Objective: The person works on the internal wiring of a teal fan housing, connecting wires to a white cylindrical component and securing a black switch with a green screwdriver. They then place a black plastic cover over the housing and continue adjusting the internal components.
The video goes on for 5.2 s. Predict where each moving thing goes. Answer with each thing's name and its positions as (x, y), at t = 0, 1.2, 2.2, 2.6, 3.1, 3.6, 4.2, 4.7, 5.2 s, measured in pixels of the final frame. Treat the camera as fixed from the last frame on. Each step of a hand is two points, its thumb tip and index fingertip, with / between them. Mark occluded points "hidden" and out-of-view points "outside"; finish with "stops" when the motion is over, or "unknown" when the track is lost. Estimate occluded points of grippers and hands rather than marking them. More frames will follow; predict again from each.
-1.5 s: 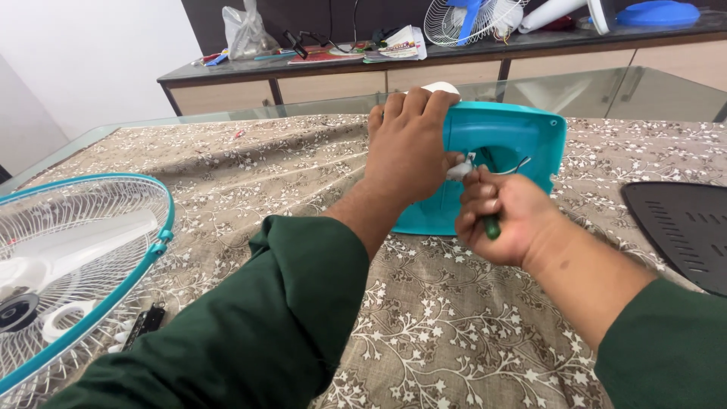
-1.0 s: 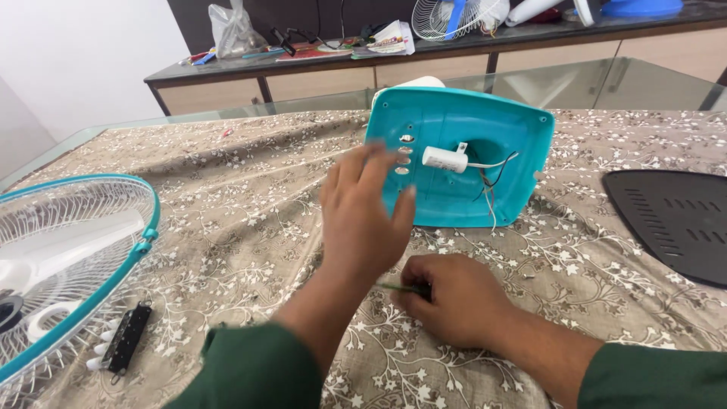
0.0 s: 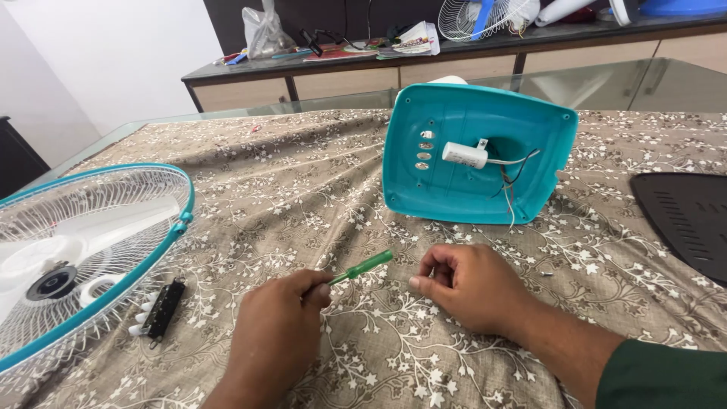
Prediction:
green screwdriver: (354, 272) (338, 271) (339, 276) (338, 276) (234, 268) (241, 279) stops
white cylindrical capacitor: (465, 156) (485, 155) (482, 163) stops
black switch with white buttons: (160, 310) (160, 310) (160, 310) (160, 310) (160, 310) (167, 287) (168, 317) (358, 255) (492, 240)
left hand: (329, 286)/(330, 277) (313, 283)/(313, 280) (316, 286)/(316, 284) (314, 284)/(316, 282) (216, 287)/(215, 274) (197, 316)/(177, 293) (152, 334)/(144, 314) (339, 277)/(325, 258) (389, 206)/(356, 176)
right hand: (411, 285)/(430, 286) (475, 156)/(480, 144) (473, 172)/(490, 160) (431, 220)/(474, 193) (401, 267)/(414, 261) (402, 267)/(416, 262) (403, 267)/(417, 263) (405, 253)/(394, 242) (493, 230)/(485, 237)

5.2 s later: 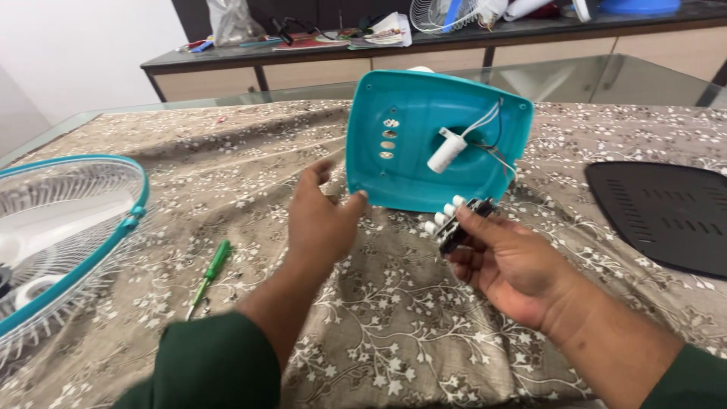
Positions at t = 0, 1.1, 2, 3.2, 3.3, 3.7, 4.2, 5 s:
black switch with white buttons: (462, 224) (407, 152) (398, 151) (392, 154) stops
left hand: (361, 193)/(327, 162) (386, 191)/(379, 168) (395, 187)/(373, 177) stops
right hand: (463, 214)/(456, 221) (392, 162)/(405, 154) (386, 160)/(414, 151) (392, 135)/(401, 120) stops

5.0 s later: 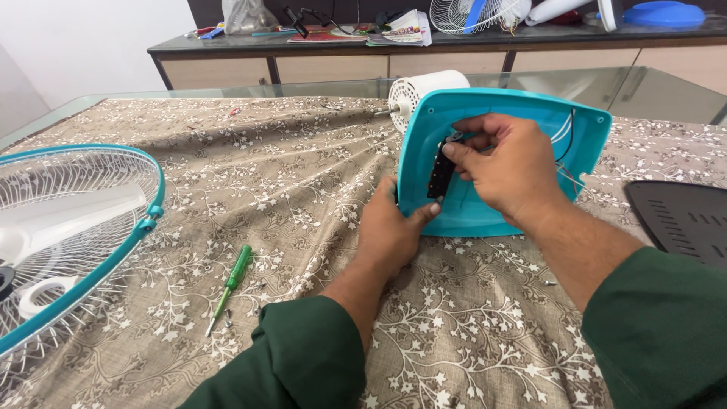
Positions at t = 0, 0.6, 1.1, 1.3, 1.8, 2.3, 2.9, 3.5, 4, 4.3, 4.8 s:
small metal screw: (550, 282) (550, 282) (550, 282) (550, 282) (550, 282) (550, 282) (547, 285) (453, 209) (442, 199) stops
right hand: (447, 150)/(453, 131) (444, 149)/(464, 141) (447, 146)/(463, 141) (448, 146)/(462, 141) (446, 150)/(460, 140) (513, 167)/(522, 167) (542, 293)/(546, 284) (462, 212)/(460, 209) (443, 206)/(443, 208) stops

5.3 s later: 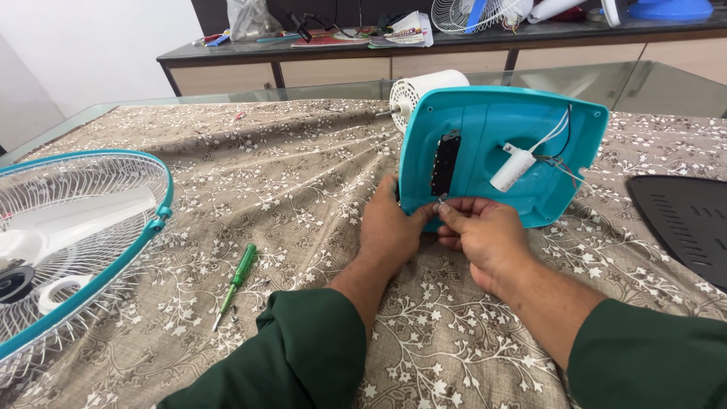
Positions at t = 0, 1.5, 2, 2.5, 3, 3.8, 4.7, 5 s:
green screwdriver: (236, 284) (241, 267) (240, 250) (471, 273) (488, 253) (474, 247) (468, 245) (465, 240)
left hand: (435, 207)/(411, 190) (237, 273)/(218, 267) (235, 262)/(232, 260) (451, 262)/(457, 247) (432, 210)/(450, 216) (439, 205)/(455, 211) stops
right hand: (441, 208)/(441, 209) (442, 217)/(446, 207) (448, 217)/(447, 210) (471, 251)/(460, 270) (481, 246)/(477, 254) (471, 237)/(461, 248) (469, 229)/(460, 228) (455, 223)/(458, 224)

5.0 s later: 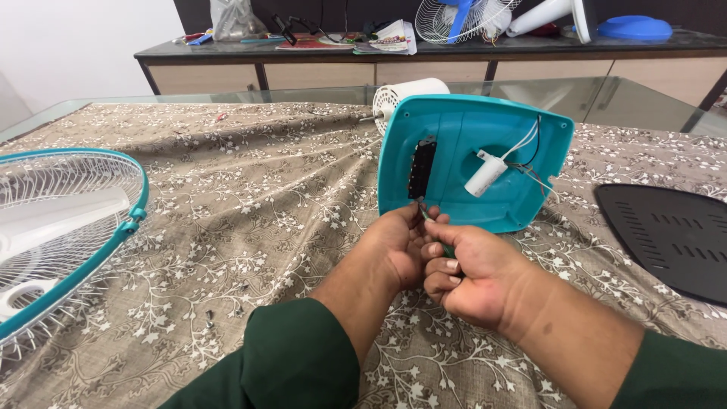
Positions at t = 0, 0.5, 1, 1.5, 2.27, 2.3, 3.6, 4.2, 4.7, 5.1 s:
left hand: (414, 203)/(431, 212) (409, 202)/(428, 210) (410, 200)/(428, 209) (411, 201)/(430, 209) (407, 205)/(424, 214) (407, 206)/(423, 214) (415, 205)/(386, 184) stops

